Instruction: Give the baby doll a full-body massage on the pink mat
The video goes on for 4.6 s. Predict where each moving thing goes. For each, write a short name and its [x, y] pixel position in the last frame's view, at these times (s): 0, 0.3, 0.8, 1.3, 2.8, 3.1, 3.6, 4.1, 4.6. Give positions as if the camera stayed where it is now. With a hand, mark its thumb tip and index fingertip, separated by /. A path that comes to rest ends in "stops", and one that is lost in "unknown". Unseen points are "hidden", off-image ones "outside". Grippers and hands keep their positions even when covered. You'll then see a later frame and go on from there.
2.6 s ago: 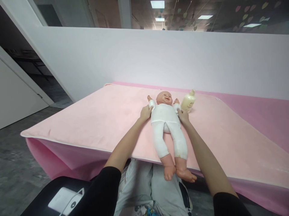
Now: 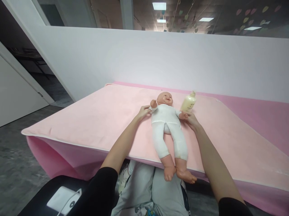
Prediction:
right hand: [180, 116]/[180, 112] [178, 113]/[178, 113] [178, 113]/[179, 114] [180, 117]/[181, 115] [180, 118]/[180, 115] [180, 115]/[179, 112] [177, 111]/[178, 114] [180, 117]/[181, 115] [177, 111]/[177, 114]

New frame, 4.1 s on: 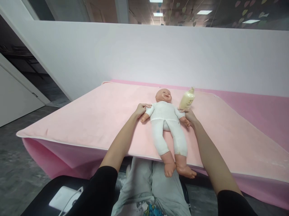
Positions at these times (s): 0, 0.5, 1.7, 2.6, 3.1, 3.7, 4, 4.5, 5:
left hand: [148, 110]/[151, 108] [152, 103]/[151, 108] [152, 107]/[153, 106] [152, 109]/[153, 107] [150, 110]/[152, 107] [154, 105]/[152, 108] [154, 105]/[151, 108] [150, 110]/[153, 107] [151, 108]/[152, 107]
right hand: [179, 114]/[180, 112] [176, 108]/[176, 111] [180, 112]/[178, 108] [178, 113]/[178, 110] [179, 113]/[178, 109] [176, 109]/[176, 110] [176, 109]/[177, 111] [178, 114]/[179, 110] [178, 111]/[178, 111]

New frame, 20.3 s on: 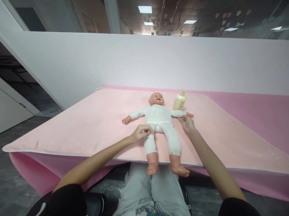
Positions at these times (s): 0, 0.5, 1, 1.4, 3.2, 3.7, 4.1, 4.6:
right hand: [182, 116]/[183, 114] [172, 168]/[183, 155] [175, 133]/[175, 125] [173, 122]/[173, 115] [177, 156]/[173, 146] [167, 125]/[165, 118] [178, 155]/[175, 146] [170, 129]/[170, 120]

